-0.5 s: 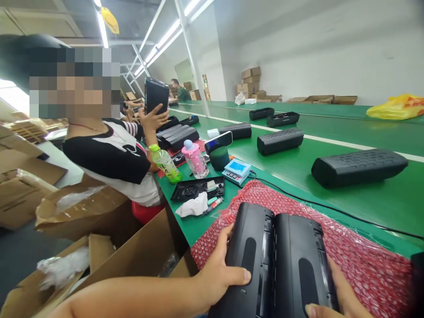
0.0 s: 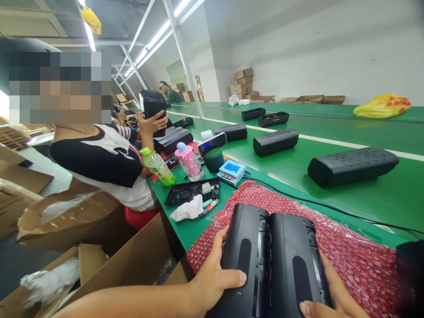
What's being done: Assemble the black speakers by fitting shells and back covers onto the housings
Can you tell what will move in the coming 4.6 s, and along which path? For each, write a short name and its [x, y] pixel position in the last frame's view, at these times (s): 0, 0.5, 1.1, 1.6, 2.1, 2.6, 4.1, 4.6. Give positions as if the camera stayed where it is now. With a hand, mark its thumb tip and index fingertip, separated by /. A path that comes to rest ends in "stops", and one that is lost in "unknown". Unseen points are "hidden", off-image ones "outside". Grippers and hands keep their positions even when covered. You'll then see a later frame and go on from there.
black speaker with oval panel: [244, 262] [243, 271] [244, 276] [245, 282] [247, 281] [247, 281] [240, 288] [239, 277]
black speaker with oval panel: hidden hidden [309, 309] [310, 310] [312, 312] [312, 311] [302, 304] [297, 279]
left hand: [245, 277]/[231, 229] [244, 273]/[232, 229] [250, 262]/[234, 228] [250, 264]/[233, 228] [255, 267]/[236, 229] [257, 276]/[235, 229] [247, 270]/[232, 227] [240, 275]/[227, 225]

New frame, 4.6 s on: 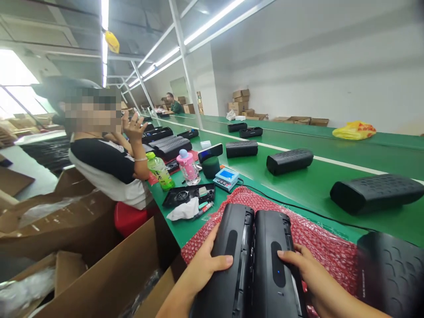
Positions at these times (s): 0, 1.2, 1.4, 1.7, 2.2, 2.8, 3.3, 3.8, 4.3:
black speaker with oval panel: [229, 262] [231, 270] [230, 270] [229, 269] [230, 271] [231, 269] [232, 271] [229, 265] [230, 264]
black speaker with oval panel: [277, 265] [282, 270] [281, 269] [280, 271] [281, 266] [281, 261] [281, 265] [283, 284] [283, 284]
left hand: [230, 256]/[221, 222] [232, 263]/[225, 224] [233, 261]/[225, 224] [231, 258]/[223, 224] [231, 260]/[224, 226] [228, 241]/[227, 221] [230, 238]/[228, 222] [235, 237]/[230, 218] [237, 235]/[229, 220]
right hand: [278, 248]/[283, 244] [277, 253]/[284, 249] [277, 252]/[284, 248] [276, 250]/[281, 244] [276, 253]/[281, 248] [280, 249]/[275, 255] [272, 249]/[272, 245] [278, 242]/[275, 239] [276, 251]/[278, 240]

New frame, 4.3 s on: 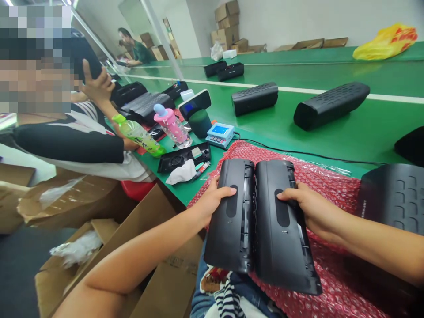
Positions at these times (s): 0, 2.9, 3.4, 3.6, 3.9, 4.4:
black speaker with oval panel: [284, 223] [279, 207] [279, 209] [280, 208] [280, 208] [284, 223]

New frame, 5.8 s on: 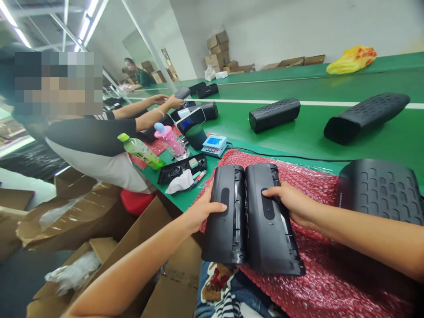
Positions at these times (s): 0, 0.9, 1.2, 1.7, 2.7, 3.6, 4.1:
black speaker with oval panel: [225, 214] [232, 210] [234, 209] [226, 213] stops
right hand: [263, 193]/[266, 187] [262, 193]/[263, 189] [263, 194]/[263, 188] [261, 192]/[268, 165] [255, 215]/[250, 211] [254, 215]/[248, 212] [253, 213]/[248, 206]

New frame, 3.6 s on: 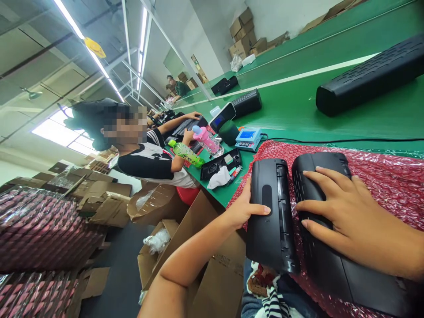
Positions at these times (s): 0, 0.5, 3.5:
black speaker with oval panel: [271, 215] [261, 210] [332, 84]
black speaker with oval panel: [339, 231] [338, 230] [326, 219]
left hand: [270, 211]/[256, 174] [275, 210]/[261, 181] [294, 167]/[291, 157]
right hand: [304, 217]/[295, 211] [303, 214]/[294, 204] [320, 189]/[311, 179]

